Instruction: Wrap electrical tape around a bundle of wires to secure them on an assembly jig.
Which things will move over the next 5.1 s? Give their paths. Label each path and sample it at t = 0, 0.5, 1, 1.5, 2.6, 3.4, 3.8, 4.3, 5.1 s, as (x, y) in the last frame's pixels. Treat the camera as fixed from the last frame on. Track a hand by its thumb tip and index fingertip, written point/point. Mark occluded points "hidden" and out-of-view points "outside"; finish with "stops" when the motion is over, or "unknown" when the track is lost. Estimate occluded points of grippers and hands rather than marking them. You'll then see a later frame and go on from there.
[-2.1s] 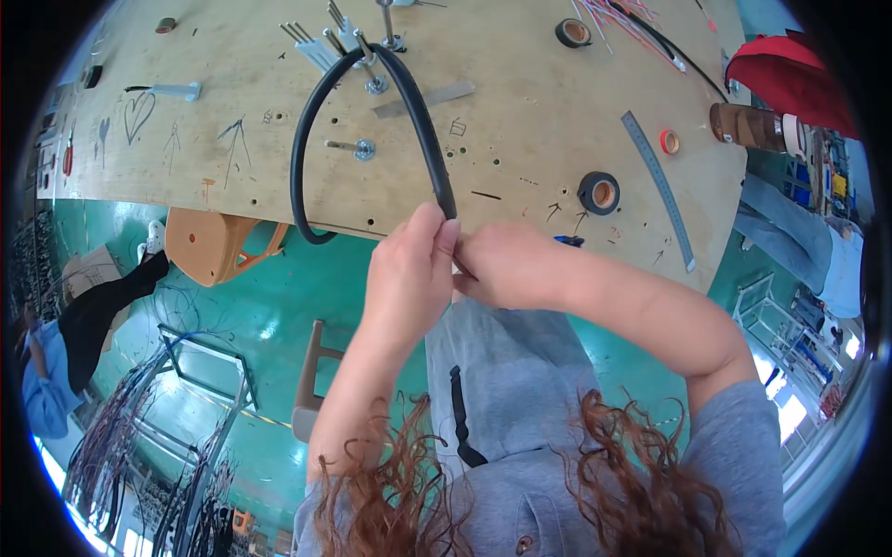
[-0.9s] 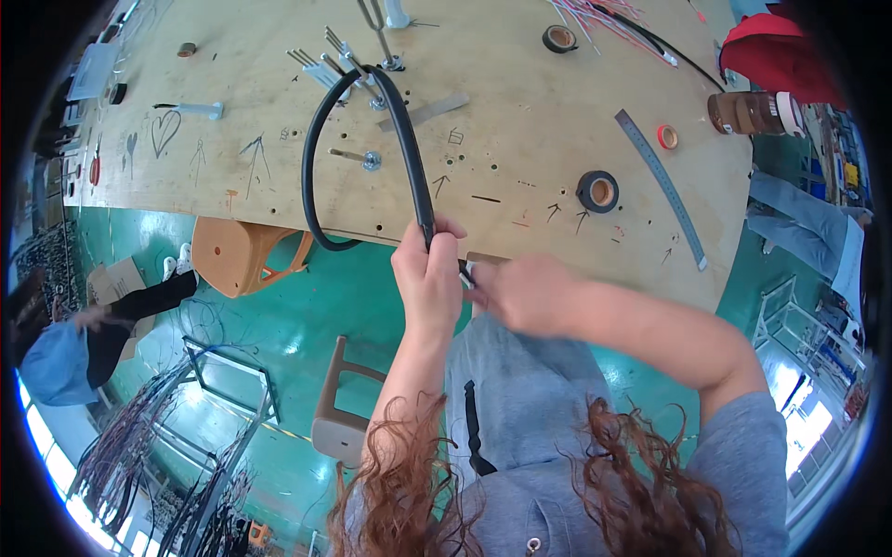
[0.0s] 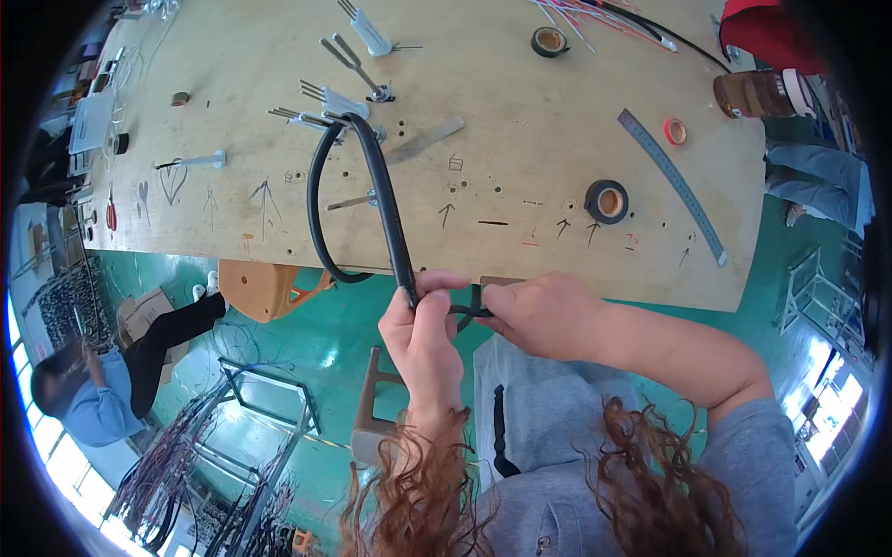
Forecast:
black sleeved wire harness: (386, 199) (385, 200) (401, 187) (401, 176) (414, 162) (408, 164) (431, 164) (410, 160) (416, 162)
black electrical tape roll: (606, 202) (606, 202) (534, 246) (428, 284) (415, 268) (375, 280) (446, 281) (390, 297) (412, 277)
left hand: (439, 293)/(455, 280) (432, 283)/(446, 273) (456, 272)/(455, 263) (416, 290)/(407, 261) (417, 276)/(454, 306) (438, 280)/(461, 297) (448, 284)/(446, 284) (458, 290)/(465, 285) (458, 287)/(461, 288)
right hand: (488, 324)/(504, 308) (622, 236)/(627, 210) (534, 265)/(536, 220) (442, 290)/(422, 257) (444, 289)/(415, 270) (407, 279)/(381, 269) (466, 310)/(459, 266) (408, 264)/(397, 246) (420, 253)/(429, 239)

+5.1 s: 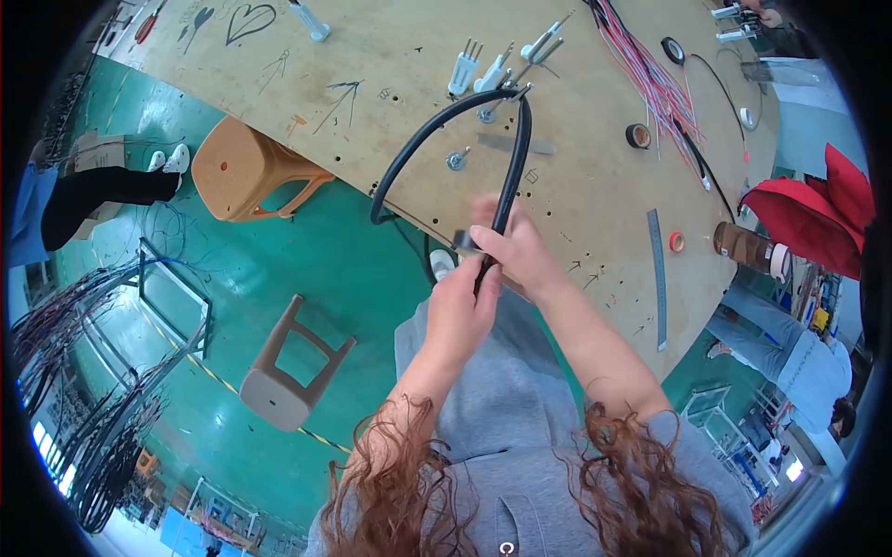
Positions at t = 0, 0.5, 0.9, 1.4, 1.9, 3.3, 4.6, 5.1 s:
black sleeved wire harness: (519, 156) (518, 164) (509, 163) (515, 168) (534, 168) (517, 173) (506, 164) (508, 171)
black electrical tape roll: (468, 242) (522, 271) (448, 254) (509, 251) (540, 285) (610, 229) (627, 253) (627, 253)
left hand: (497, 270)/(494, 272) (487, 266)/(484, 260) (494, 271)/(494, 271) (478, 239)/(495, 270) (519, 259)/(532, 267) (494, 248)/(502, 261) (497, 249)/(489, 242) (482, 233)/(500, 261)
right hand: (477, 226)/(483, 219) (507, 283)/(507, 256) (481, 286)/(491, 263) (492, 271)/(476, 249) (538, 308)/(540, 298) (628, 217)/(625, 215) (483, 311)/(479, 314) (512, 301)/(512, 299)

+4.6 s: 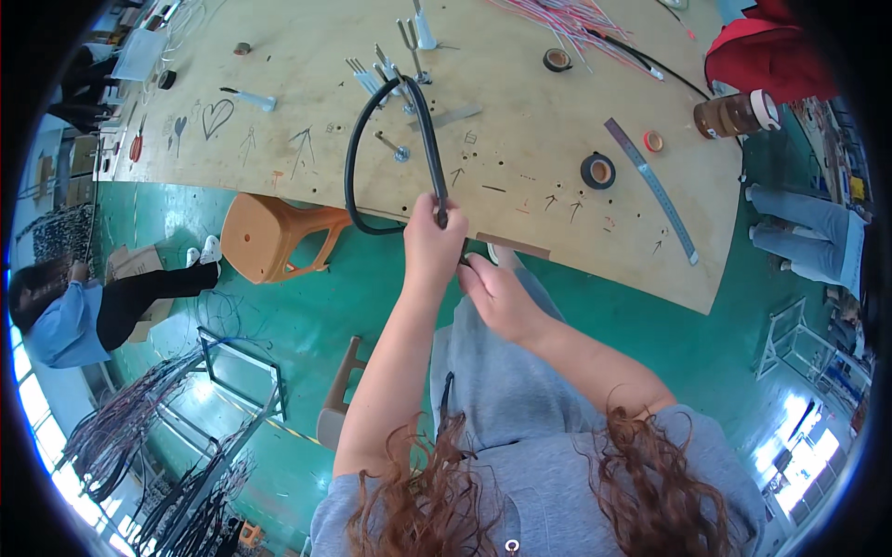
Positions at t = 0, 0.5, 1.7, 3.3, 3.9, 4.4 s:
left hand: (455, 212)/(450, 210) (426, 200)/(450, 216) (405, 250)/(410, 253) (442, 313)/(443, 313) (446, 262)/(462, 283) (418, 264)/(436, 270)
right hand: (463, 270)/(466, 277) (486, 252)/(490, 252) (494, 268)/(504, 286) (479, 297)/(471, 290) (453, 212)/(463, 240) (392, 209)/(393, 243)

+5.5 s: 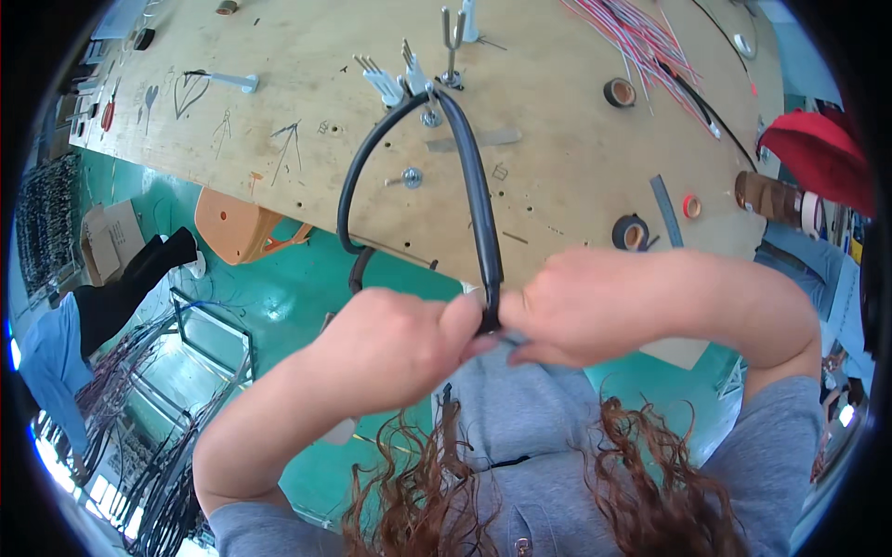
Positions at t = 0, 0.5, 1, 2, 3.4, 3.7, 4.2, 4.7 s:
black sleeved wire harness: (474, 181) (485, 174) (468, 183) (502, 175) (489, 214) (475, 196) (478, 207) (463, 211)
left hand: (484, 349)/(450, 325) (456, 334)/(416, 349) (468, 334)/(450, 336) (419, 372)/(398, 368) (497, 400)/(480, 397) (508, 355)/(486, 361) (487, 302)/(478, 318) (462, 379)/(438, 367)
right hand: (525, 353)/(534, 309) (523, 366)/(517, 337) (460, 362)/(469, 332) (559, 341)/(534, 331) (559, 405)/(567, 373) (506, 382)/(520, 354) (506, 379)/(485, 383) (471, 394)/(471, 380)

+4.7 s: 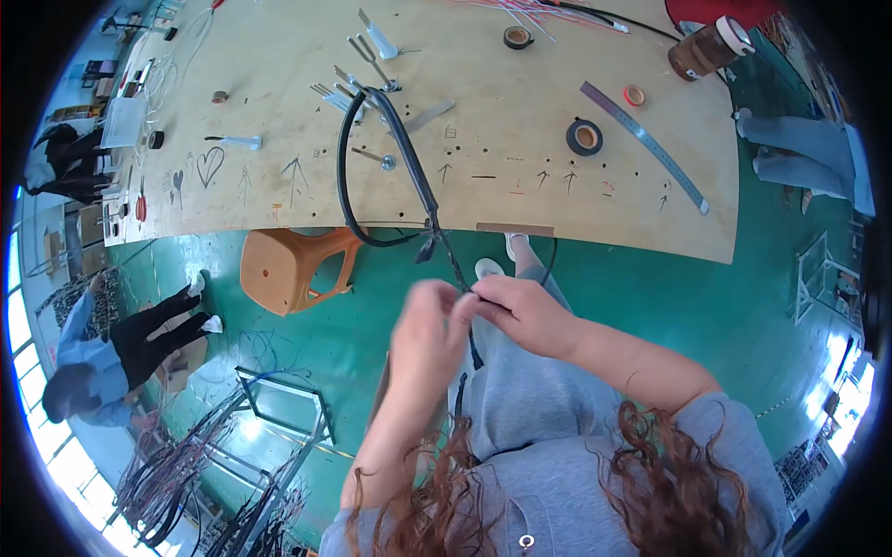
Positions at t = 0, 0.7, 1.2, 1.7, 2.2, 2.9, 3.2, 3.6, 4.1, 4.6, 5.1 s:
black sleeved wire harness: (408, 150) (417, 156) (401, 153) (425, 150) (440, 152) (443, 152) (422, 158) (424, 152) (438, 145) (495, 142) (467, 128)
left hand: (460, 290)/(438, 288) (402, 205)/(404, 229) (402, 139)/(422, 153) (434, 153)/(441, 155) (488, 193)/(484, 205) (470, 229)/(450, 231) (467, 273)/(464, 261) (488, 267)/(491, 271) (522, 243)/(520, 260) (498, 194)/(511, 226) (414, 134)/(420, 137)
right hand: (478, 310)/(477, 299) (467, 265)/(467, 300) (468, 256)/(491, 295) (492, 246)/(508, 274) (501, 247)/(503, 271) (507, 280)/(503, 278) (503, 304)/(496, 300) (505, 309)/(505, 313) (561, 289)/(575, 299) (605, 356)/(612, 354) (580, 345)/(577, 351)

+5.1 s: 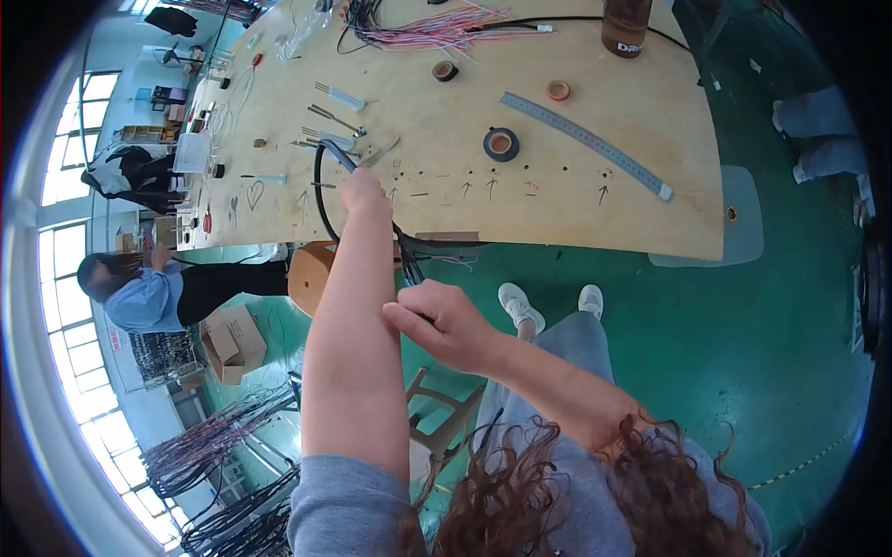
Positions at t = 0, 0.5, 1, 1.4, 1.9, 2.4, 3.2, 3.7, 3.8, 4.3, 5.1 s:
black sleeved wire harness: (351, 166) (347, 173) (352, 172) (350, 181) (359, 184) (362, 189) (356, 186) (364, 191) (366, 190) (368, 187) (372, 181)
long steel ruler: (591, 139) (591, 139) (591, 139) (591, 139) (591, 139) (591, 139) (591, 139) (560, 140) (557, 124) (483, 231) (580, 144)
left hand: (360, 173)/(366, 175) (403, 220)/(421, 237) (435, 225)/(453, 245) (424, 260)/(414, 270) (432, 259)/(431, 281) (434, 260)/(442, 284) (436, 240)/(456, 244) (438, 236)/(437, 228) (442, 238)/(444, 230) (446, 241)/(452, 231) (450, 232)/(457, 225)
right hand: (381, 317)/(404, 330) (504, 294)/(495, 318) (445, 277)/(457, 283) (442, 271)/(462, 288) (423, 307)/(438, 311) (313, 128)/(299, 169) (440, 21)/(436, 36) (606, 176)/(607, 157) (595, 168)/(598, 155) (546, 232)/(543, 225) (592, 179)/(574, 153)

